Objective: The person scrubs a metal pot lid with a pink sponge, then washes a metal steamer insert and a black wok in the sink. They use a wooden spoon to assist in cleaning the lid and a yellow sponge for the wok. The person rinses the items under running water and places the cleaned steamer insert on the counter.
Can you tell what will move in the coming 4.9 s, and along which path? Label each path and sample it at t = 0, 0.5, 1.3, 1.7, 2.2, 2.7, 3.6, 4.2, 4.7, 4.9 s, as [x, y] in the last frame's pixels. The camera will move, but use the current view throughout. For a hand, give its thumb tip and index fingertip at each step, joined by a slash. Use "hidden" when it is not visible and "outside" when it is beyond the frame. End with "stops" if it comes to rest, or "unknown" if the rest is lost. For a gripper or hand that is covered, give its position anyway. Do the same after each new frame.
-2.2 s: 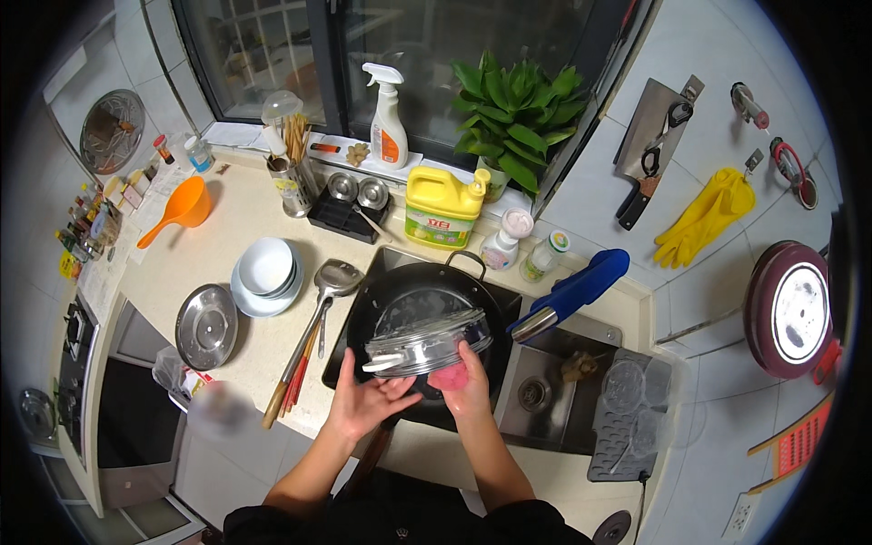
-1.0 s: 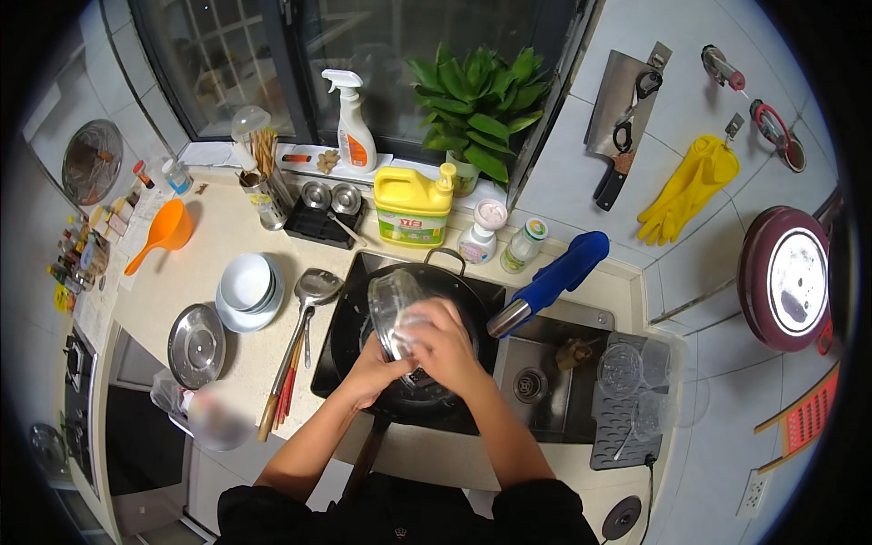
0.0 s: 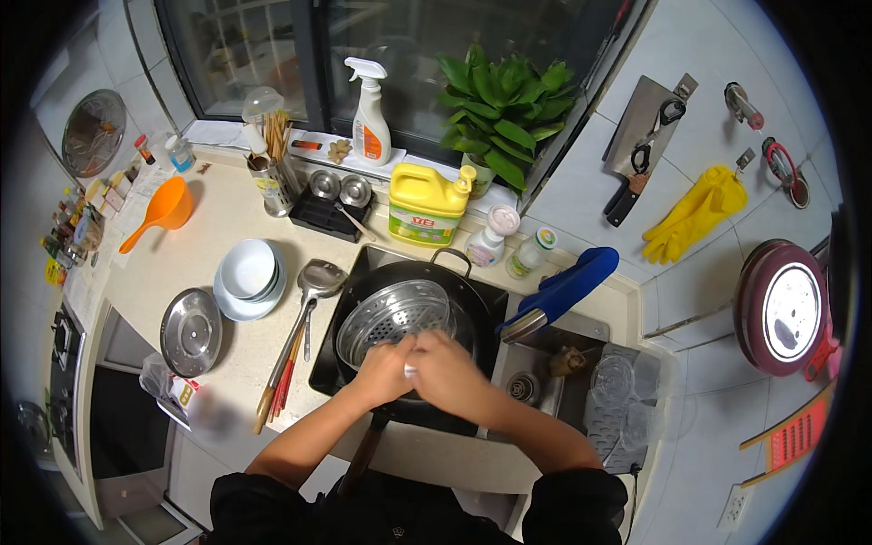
perforated metal steamer insert: [395, 324] [401, 314] [399, 336] [409, 335] [413, 348] [395, 333] [394, 336] [411, 340] [388, 336] [369, 347]
pink sponge: [432, 349] [427, 337] [459, 316] [471, 331] [439, 335] [450, 342] [451, 351] [463, 334] [458, 320] [426, 336]
left hand: [419, 370]/[418, 349] [402, 358]/[401, 332] [365, 360]/[353, 343] [357, 355]/[353, 328] [412, 373]/[407, 333] [377, 382]/[391, 361] [378, 380]/[385, 363] [375, 381]/[362, 358] [317, 314]/[324, 334] [332, 334]/[326, 348]
right hand: [418, 374]/[412, 364] [433, 339]/[438, 328] [459, 318]/[457, 320] [476, 316]/[471, 310] [443, 328]/[446, 324] [455, 348]/[458, 337] [454, 356]/[458, 347] [455, 335]/[463, 324] [452, 322]/[450, 319] [424, 339]/[428, 328]

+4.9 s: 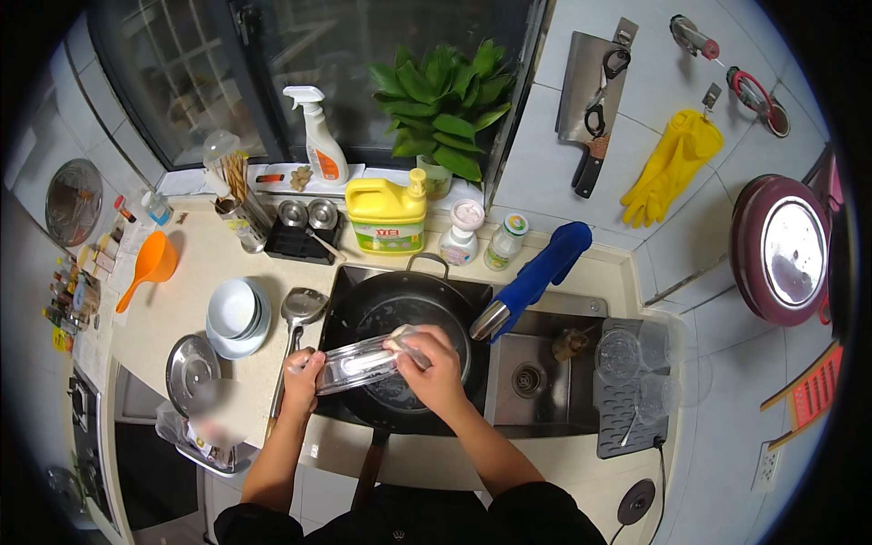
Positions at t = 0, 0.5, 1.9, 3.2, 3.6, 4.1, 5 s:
perforated metal steamer insert: [357, 364] [325, 341] [357, 335] [383, 344] [385, 339] [387, 338] [410, 349]
pink sponge: [405, 346] [421, 365] [397, 331] [396, 354] [380, 344] [370, 359] [344, 362]
left hand: [318, 357]/[316, 371] [281, 348]/[303, 338] [298, 350]/[326, 334] [322, 351]/[349, 340] [316, 349]/[346, 335] [319, 345]/[349, 335] [333, 345]/[361, 340]
right hand: [403, 350]/[405, 338] [416, 360]/[410, 357] [399, 346]/[403, 327] [403, 358]/[398, 342] [383, 360]/[375, 346] [384, 366]/[376, 356] [356, 379]/[342, 367]

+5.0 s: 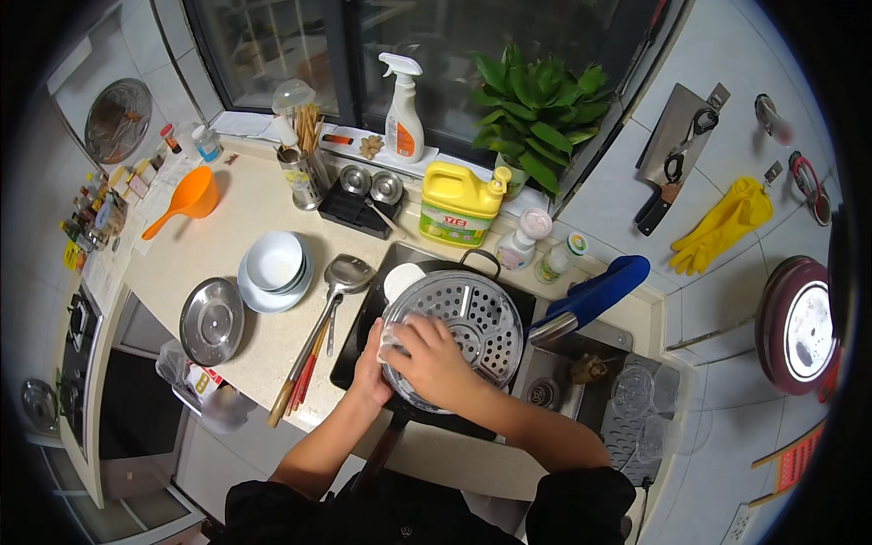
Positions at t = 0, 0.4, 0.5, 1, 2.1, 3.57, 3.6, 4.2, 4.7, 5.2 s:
perforated metal steamer insert: [452, 341] [449, 337] [448, 336] [424, 325] [405, 293] [415, 336] [419, 337] [408, 327] [415, 320] [439, 331]
pink sponge: [392, 341] [399, 321] [394, 332] [467, 266] [379, 365] [414, 295] [410, 300] [459, 303] [415, 358] [481, 354]
left hand: [377, 320]/[405, 321] [376, 313]/[401, 322] [376, 313]/[399, 322] [345, 312]/[372, 308] [324, 311]/[350, 297] [338, 322]/[365, 317] [339, 321]/[367, 317] [339, 316]/[374, 314] [337, 311]/[375, 305] [369, 309]/[392, 314]
right hand: [401, 360]/[389, 345] [410, 342]/[400, 328] [405, 348]/[397, 334] [466, 274]/[473, 267] [378, 376]/[384, 364] [414, 305]/[425, 288] [412, 309]/[423, 292] [450, 327]/[446, 315] [418, 372]/[415, 362] [476, 363]/[478, 354]

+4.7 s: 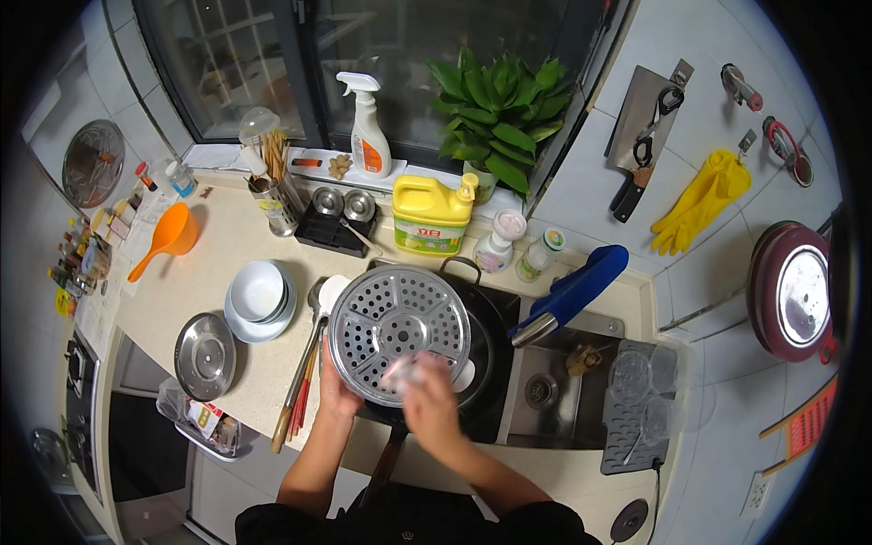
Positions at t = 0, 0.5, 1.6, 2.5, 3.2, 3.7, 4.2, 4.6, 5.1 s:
perforated metal steamer insert: [399, 335] [424, 343] [187, 354] [193, 353] [185, 350] hidden hidden hidden hidden
pink sponge: [402, 373] [467, 361] [458, 405] [257, 301] [265, 290] stops
left hand: [321, 335]/[358, 325] [352, 330]/[376, 332] [226, 379]/[213, 382] [222, 389]/[206, 375] [225, 375]/[217, 362] [394, 467]/[398, 448] outside outside outside
right hand: [408, 387]/[402, 377] [464, 370]/[465, 361] [464, 390]/[458, 385] [260, 296]/[273, 286] [394, 395]/[389, 393] outside outside outside outside

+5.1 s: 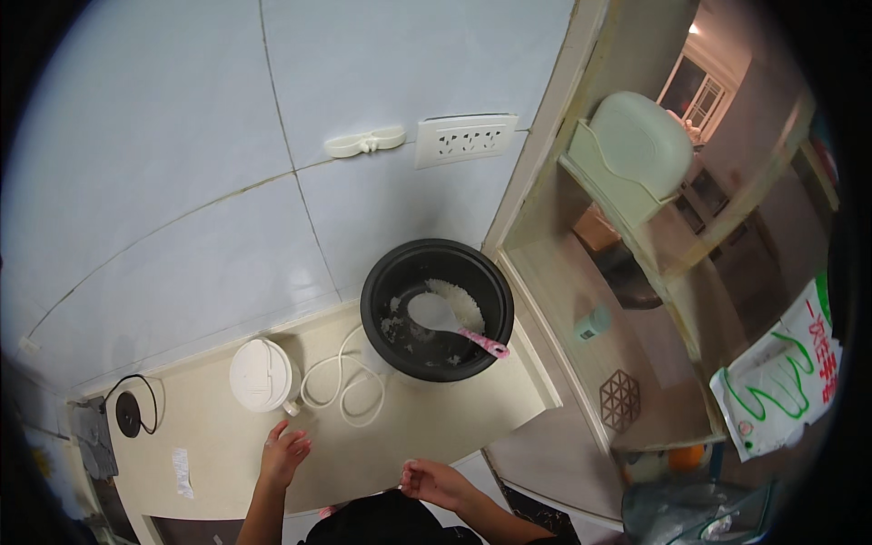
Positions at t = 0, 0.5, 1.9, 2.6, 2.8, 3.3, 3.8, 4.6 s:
left hand: [293, 436]/[285, 422] [287, 449]/[285, 440] outside unknown
right hand: [412, 464]/[409, 469] [408, 447]/[402, 452] outside outside outside outside outside outside

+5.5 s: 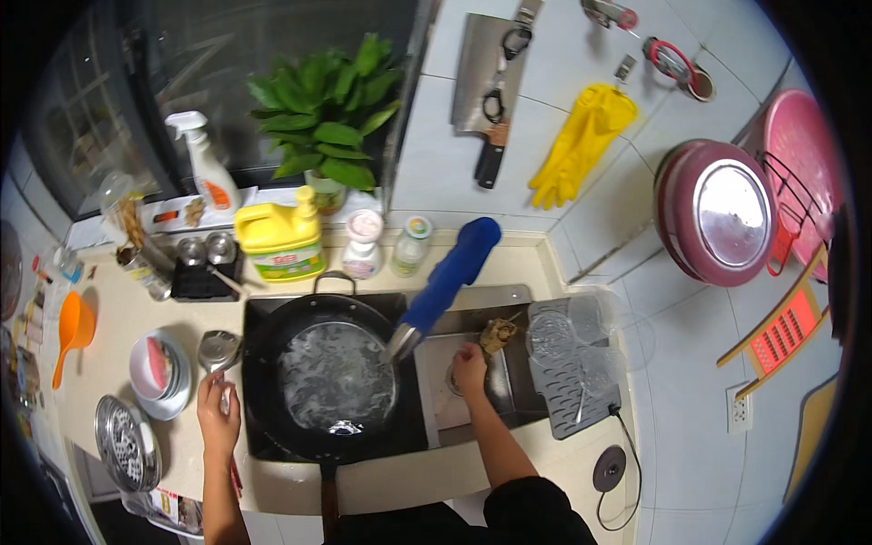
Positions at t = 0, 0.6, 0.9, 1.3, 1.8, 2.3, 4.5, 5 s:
yellow-brown scrubbing sponge: [497, 335] [485, 347] [356, 374] [328, 385] [268, 396] [308, 443] [284, 327] [278, 427]
left hand: [230, 393]/[228, 387] [287, 440]/[288, 434] [312, 457]/[311, 451] [331, 506]/[327, 512] [338, 518]/[352, 530] [340, 517]/[352, 528] [345, 514]/[349, 523] [341, 513]/[347, 523]
right hand: [453, 357]/[460, 347] [473, 364]/[488, 358] [373, 393]/[368, 367] [336, 408]/[328, 381] [274, 407]/[275, 388] [317, 442]/[305, 423] [283, 344]/[284, 328] [286, 423]/[277, 415]

